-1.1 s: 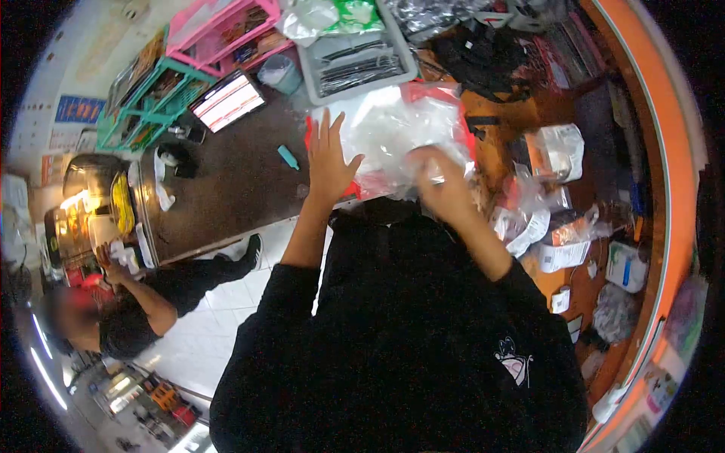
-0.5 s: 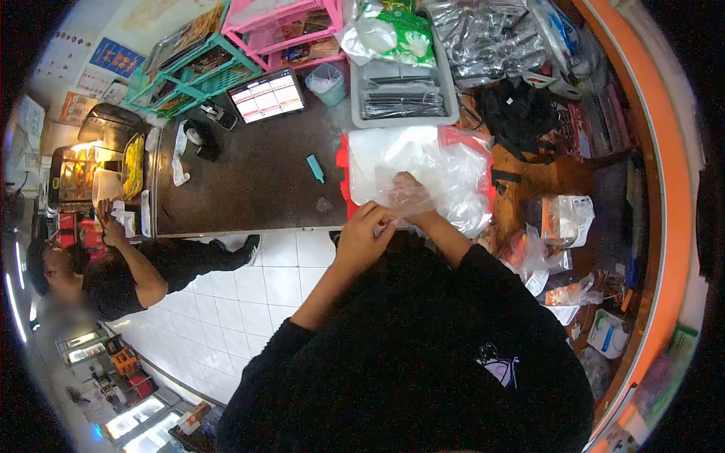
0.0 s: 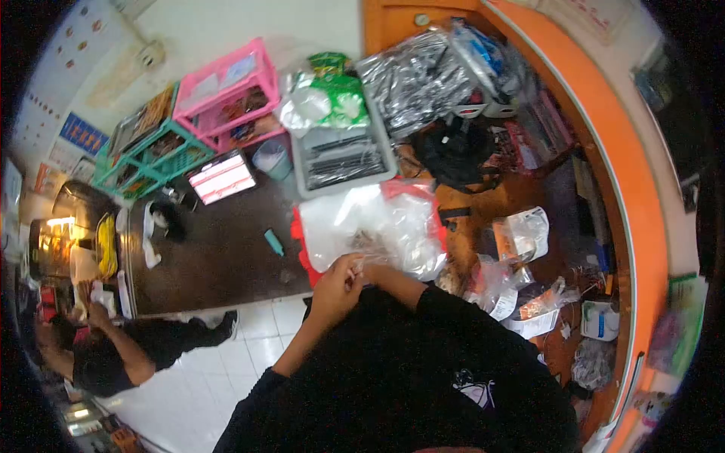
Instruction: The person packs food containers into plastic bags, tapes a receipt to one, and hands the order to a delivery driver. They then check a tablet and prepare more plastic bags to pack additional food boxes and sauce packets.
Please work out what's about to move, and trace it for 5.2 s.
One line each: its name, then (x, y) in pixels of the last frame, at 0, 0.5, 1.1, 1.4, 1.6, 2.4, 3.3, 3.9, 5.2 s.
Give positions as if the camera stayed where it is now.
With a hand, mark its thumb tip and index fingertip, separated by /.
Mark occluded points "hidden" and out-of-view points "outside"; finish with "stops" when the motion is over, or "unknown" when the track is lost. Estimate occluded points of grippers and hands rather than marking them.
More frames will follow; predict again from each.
clear plastic bag: (385, 236) (402, 222) (380, 216) (377, 208) hidden hidden (403, 201) (254, 254) (180, 233)
left hand: (360, 277)/(360, 259) (374, 257)/(378, 235) (356, 248)/(352, 223) (359, 235)/(354, 222) (354, 230)/(350, 222) (358, 237)/(351, 230) (359, 238)/(358, 234) (209, 294)/(209, 267) (160, 241)/(173, 224)
right hand: (351, 261)/(348, 249) (353, 248)/(348, 237) (356, 245)/(349, 239) (351, 235)/(349, 230) (349, 228)/(349, 226) (343, 238)/(345, 233) (476, 144)/(476, 136) (237, 203)/(240, 198) (221, 233)/(227, 243)

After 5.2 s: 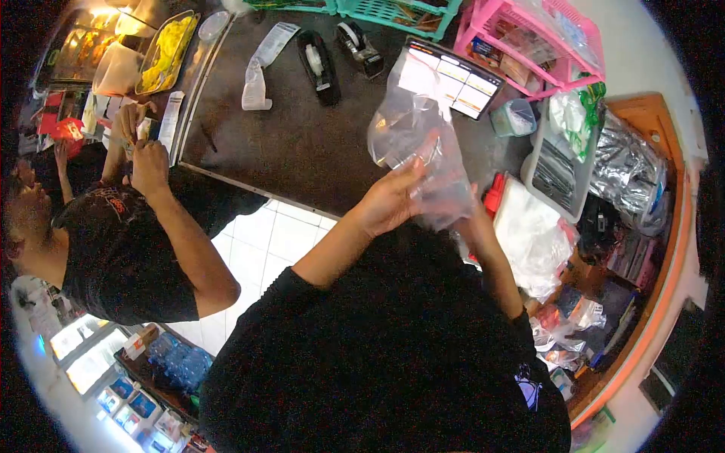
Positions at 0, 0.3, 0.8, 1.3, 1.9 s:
clear plastic bag: (421, 147) (429, 150) (409, 183) (441, 203) (399, 186)
left hand: (420, 160)/(436, 137) (412, 182)/(429, 158) (401, 217)/(395, 206) (385, 179)/(390, 190) (344, 152)/(333, 133)
right hand: (472, 187)/(452, 189) (470, 174)/(437, 168) (436, 199)/(436, 201) (491, 189)/(485, 183) (452, 206)/(454, 201)

